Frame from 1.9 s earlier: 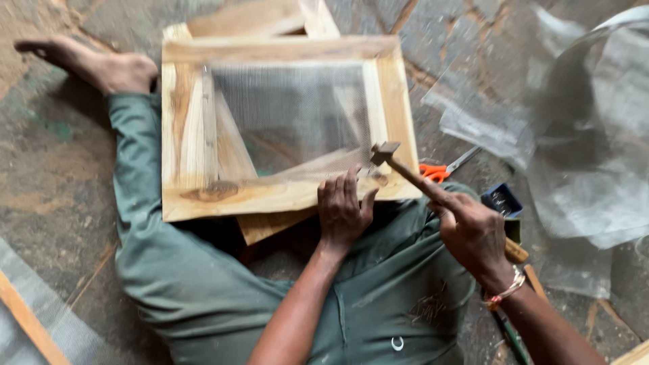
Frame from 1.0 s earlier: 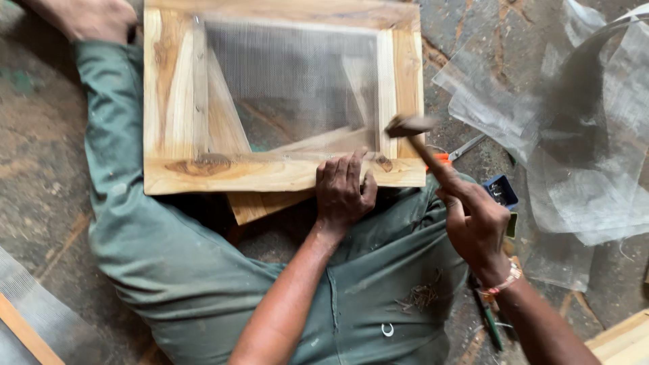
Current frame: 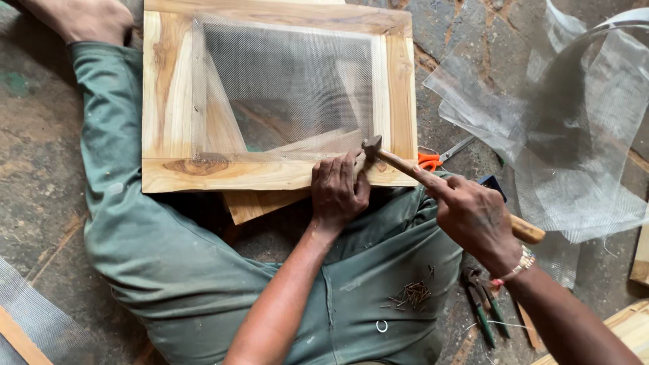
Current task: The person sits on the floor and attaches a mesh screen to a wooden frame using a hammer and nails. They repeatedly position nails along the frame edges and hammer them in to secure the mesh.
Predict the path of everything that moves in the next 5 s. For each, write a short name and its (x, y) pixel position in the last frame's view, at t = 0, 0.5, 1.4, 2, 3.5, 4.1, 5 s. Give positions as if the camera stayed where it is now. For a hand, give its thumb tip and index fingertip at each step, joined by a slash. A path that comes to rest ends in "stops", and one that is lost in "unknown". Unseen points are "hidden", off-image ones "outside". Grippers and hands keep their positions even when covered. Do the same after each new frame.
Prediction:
wooden-handled hammer: (446, 190) (445, 186) (431, 223) hidden hidden hidden (354, 362)
wooden frame with mesh screen: (281, 91) (279, 87) (284, 104) (301, 122) (304, 67) (299, 89) (289, 82)
left hand: (361, 173)/(358, 149) (360, 174)/(356, 150) (352, 169)/(348, 154) (264, 203)/(253, 199) (258, 134)/(208, 99) (231, 117)/(193, 88) (301, 212)/(307, 173)
right hand: (440, 189)/(421, 173) (442, 194)/(432, 172) (435, 235)/(432, 210) (374, 244)/(379, 212) (423, 82)/(433, 74) (396, 163)/(419, 152) (347, 206)/(350, 158)

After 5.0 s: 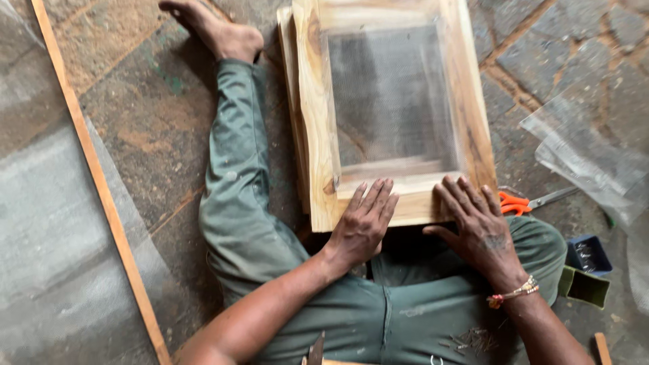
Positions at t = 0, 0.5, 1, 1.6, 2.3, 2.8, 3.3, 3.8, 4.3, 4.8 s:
wooden frame with mesh screen: (391, 101) (400, 99) (395, 101) (378, 146) (390, 151) (393, 151) (405, 137) (399, 114) (395, 123) (393, 128)
small metal nail: hidden hidden hidden hidden hidden hidden (428, 273) (365, 181) (357, 177) (354, 182)
left hand: (379, 227)/(393, 191) (384, 214)/(401, 185) (375, 213)/(377, 179) (399, 232)/(397, 207) (462, 341)/(467, 337) (489, 331)/(484, 326) (420, 272)/(432, 269) (360, 182)/(367, 177) (355, 176)/(356, 175) (351, 181)/(352, 181)
right hand: (427, 230)/(441, 184) (415, 226)/(419, 174) (413, 224)/(410, 173) (412, 207)/(398, 173) (411, 214)/(406, 179) (413, 213)/(409, 180) (411, 219)/(406, 176) (407, 223)/(399, 180) (406, 224)/(397, 183) (403, 228)/(394, 187)

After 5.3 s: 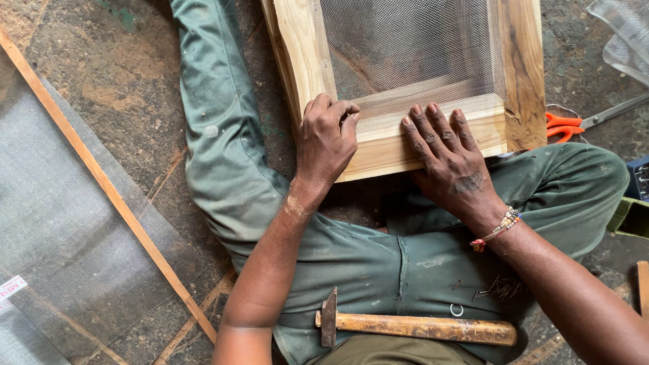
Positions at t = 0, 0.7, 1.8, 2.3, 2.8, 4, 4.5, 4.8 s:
wooden-handled hammer: (413, 326) (413, 326) (368, 289) (437, 268) (463, 185) (463, 174) (447, 157) (441, 155)
wooden frame with mesh screen: (408, 32) (409, 30) outside outside outside outside outside outside
left hand: (355, 114)/(355, 111) (352, 119)/(354, 115) (364, 109)/(359, 106) (363, 105)/(358, 102) (371, 112)/(363, 108) (371, 120)/(366, 115) (372, 112)/(366, 109) (371, 112)/(365, 110)
right hand: (417, 168)/(406, 119) (418, 167)/(409, 119) (381, 289)/(384, 279) (406, 281)/(411, 258) (446, 190)/(463, 162) (437, 163)/(431, 131) (420, 151)/(413, 121) (419, 147)/(412, 118)

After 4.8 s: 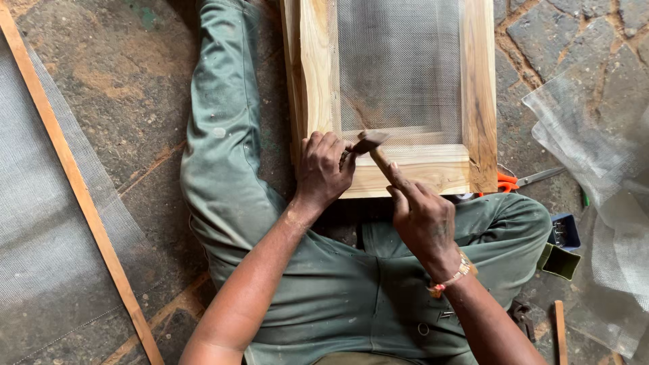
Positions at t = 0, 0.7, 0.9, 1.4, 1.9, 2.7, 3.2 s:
wooden-handled hammer: (414, 198) (416, 191) (404, 197) (401, 190) (414, 191) (407, 230) (362, 259)
wooden frame with mesh screen: (400, 61) (399, 61) (398, 63) (396, 64) (396, 64) (399, 70) (379, 124)
left hand: (355, 154)/(350, 152) (333, 135)/(298, 105) (331, 137)/(298, 109) (332, 138)/(300, 111) (332, 140)/(301, 112) (333, 136)/(304, 116) (323, 139)/(299, 121)
right hand: (397, 189)/(397, 163) (399, 185)/(399, 165) (397, 190)/(396, 171) (397, 186)/(400, 162) (398, 185)/(390, 163) (390, 223)/(392, 199) (472, 269)/(468, 257)

